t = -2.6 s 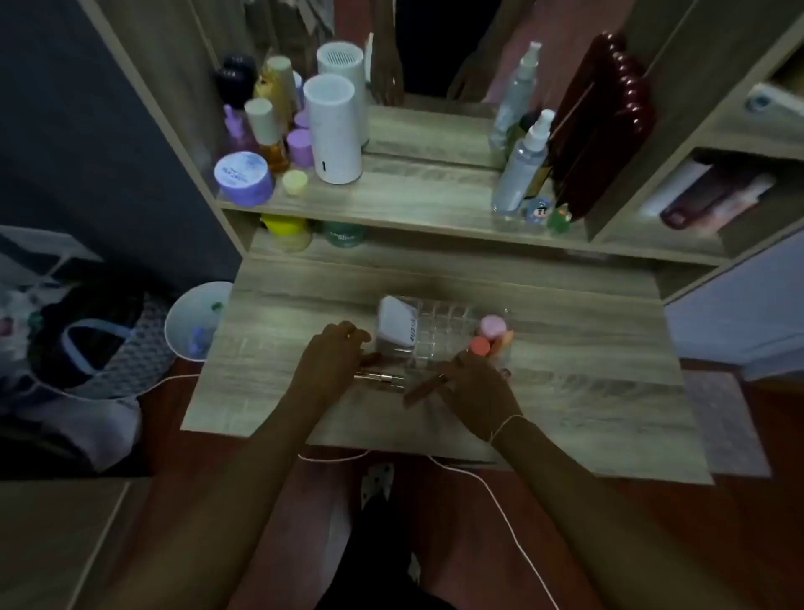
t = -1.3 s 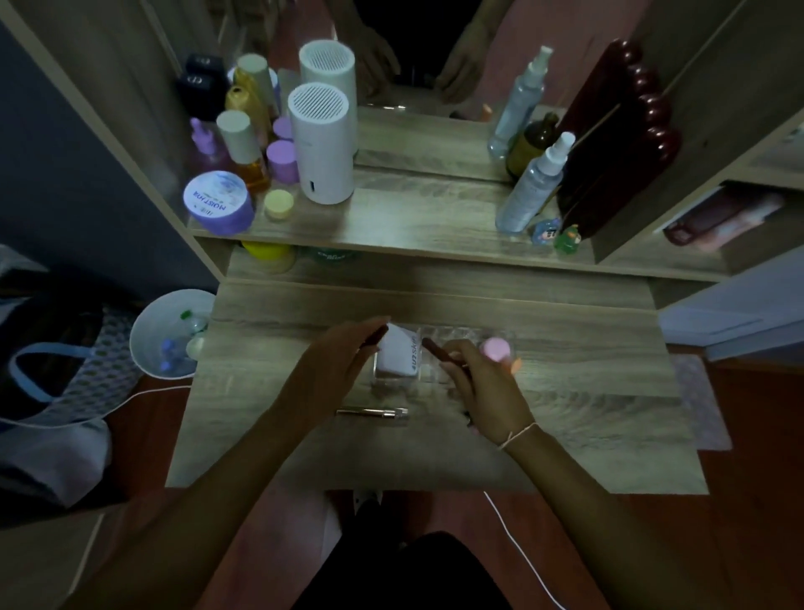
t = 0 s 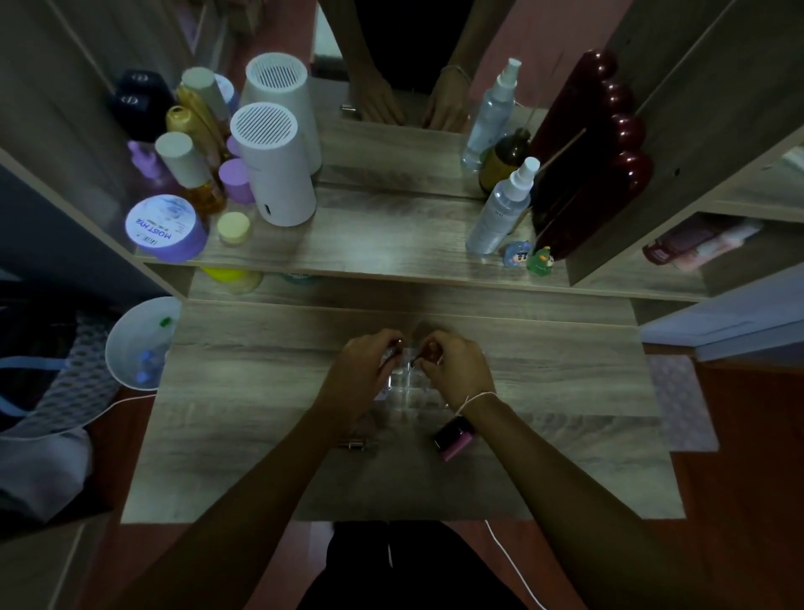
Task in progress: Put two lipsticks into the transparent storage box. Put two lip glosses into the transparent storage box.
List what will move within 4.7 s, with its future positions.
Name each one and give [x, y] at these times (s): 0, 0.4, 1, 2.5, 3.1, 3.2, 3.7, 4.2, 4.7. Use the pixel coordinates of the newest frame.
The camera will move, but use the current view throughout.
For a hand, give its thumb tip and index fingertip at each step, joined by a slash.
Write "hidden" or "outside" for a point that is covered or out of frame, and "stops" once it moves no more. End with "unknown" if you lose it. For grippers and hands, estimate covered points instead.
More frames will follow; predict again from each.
black lip gloss: [450, 434] [450, 434] [450, 434] [454, 424] [430, 424] [417, 409] [403, 369] [400, 374] [400, 381]
pink lip gloss: [459, 447] [459, 447] [459, 447] [468, 446] [503, 431] [496, 412] [451, 353] [444, 357] [444, 358]
left hand: [400, 355]/[401, 338] [402, 359]/[403, 340] [401, 361]/[398, 333] [450, 454]/[458, 432] [424, 439]/[442, 405] [422, 421]/[430, 390] [406, 376]/[409, 362] [397, 378]/[404, 368] [397, 385]/[401, 376]
right hand: [417, 363]/[419, 353] [418, 364]/[418, 349] [420, 367]/[418, 349] [465, 437]/[481, 426] [498, 416]/[514, 387] [490, 397]/[506, 371] [444, 362]/[447, 347] [439, 369]/[439, 355] [440, 367]/[437, 353]

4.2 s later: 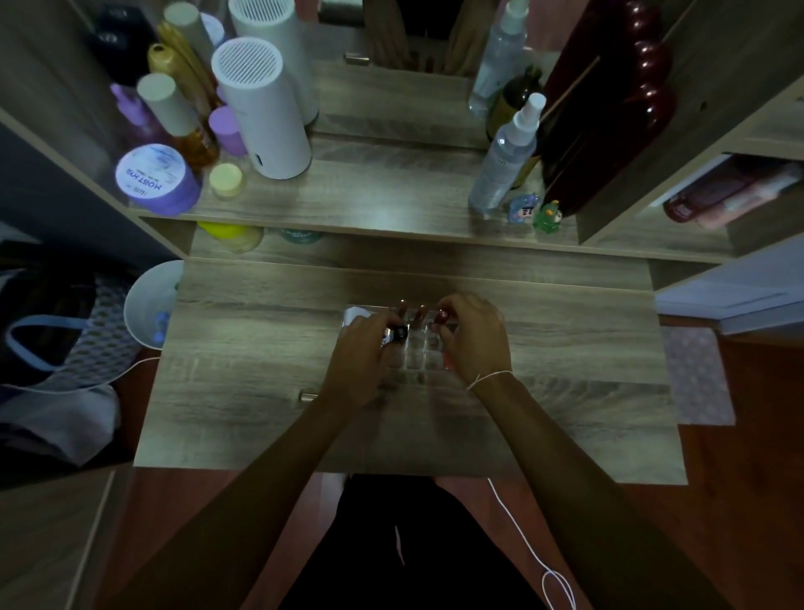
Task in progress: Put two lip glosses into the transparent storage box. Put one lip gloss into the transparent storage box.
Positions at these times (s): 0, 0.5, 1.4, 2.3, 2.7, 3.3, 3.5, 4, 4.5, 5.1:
gold lip gloss tube: [310, 397] [310, 397] [310, 397] [310, 397] [310, 397] [313, 405] [327, 410] [431, 369] [422, 348] [420, 339]
left hand: [394, 337]/[402, 327] [395, 345]/[399, 336] [403, 339]/[394, 328] [398, 341]/[390, 329] [291, 366]/[290, 340] [283, 397]/[271, 367] [292, 396]/[277, 364] [362, 407]/[342, 363] [363, 400]/[345, 363] [350, 397]/[336, 355]
right hand: [438, 329]/[438, 315] [438, 327]/[436, 313] [441, 328]/[442, 315] [446, 327]/[452, 306] [341, 395]/[331, 378] [342, 397]/[339, 386] [353, 404]/[347, 390] [436, 381]/[446, 363] [423, 353]/[428, 341] [423, 342]/[422, 336]

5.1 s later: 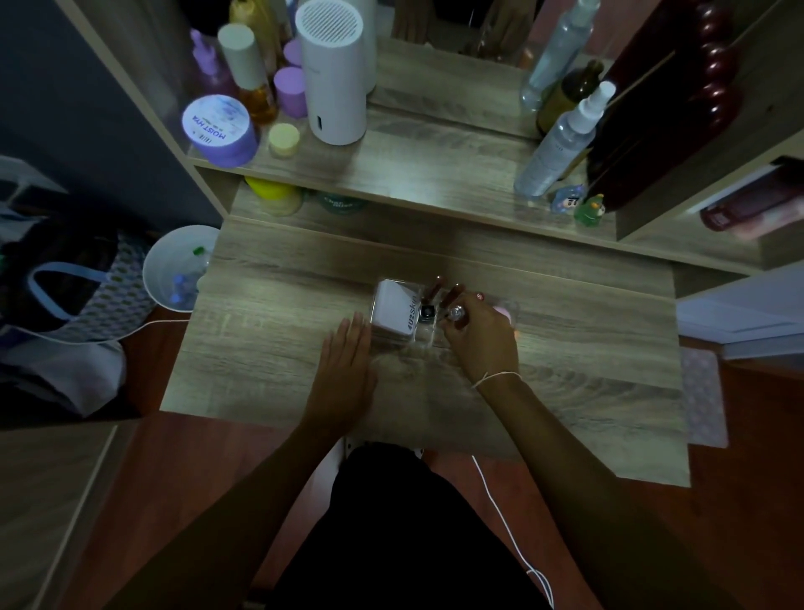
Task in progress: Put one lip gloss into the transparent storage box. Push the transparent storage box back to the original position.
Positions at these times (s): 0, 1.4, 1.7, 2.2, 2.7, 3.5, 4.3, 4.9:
transparent storage box: [441, 321] [441, 321] [441, 321] [441, 321] [442, 319] [504, 316] [570, 308] [574, 302]
left hand: [375, 366]/[365, 325] [420, 351]/[423, 314] [420, 351]/[422, 315] [373, 349]/[360, 305] [376, 363]/[363, 319] [435, 356]/[428, 317] [503, 347]/[501, 308] [509, 340]/[508, 299]
right hand: [454, 319]/[453, 314] [491, 329]/[494, 311] [494, 331]/[496, 311] [508, 379]/[531, 350] [487, 381]/[513, 346] [543, 371]/[575, 344] [601, 357]/[636, 336] [604, 348]/[640, 327]

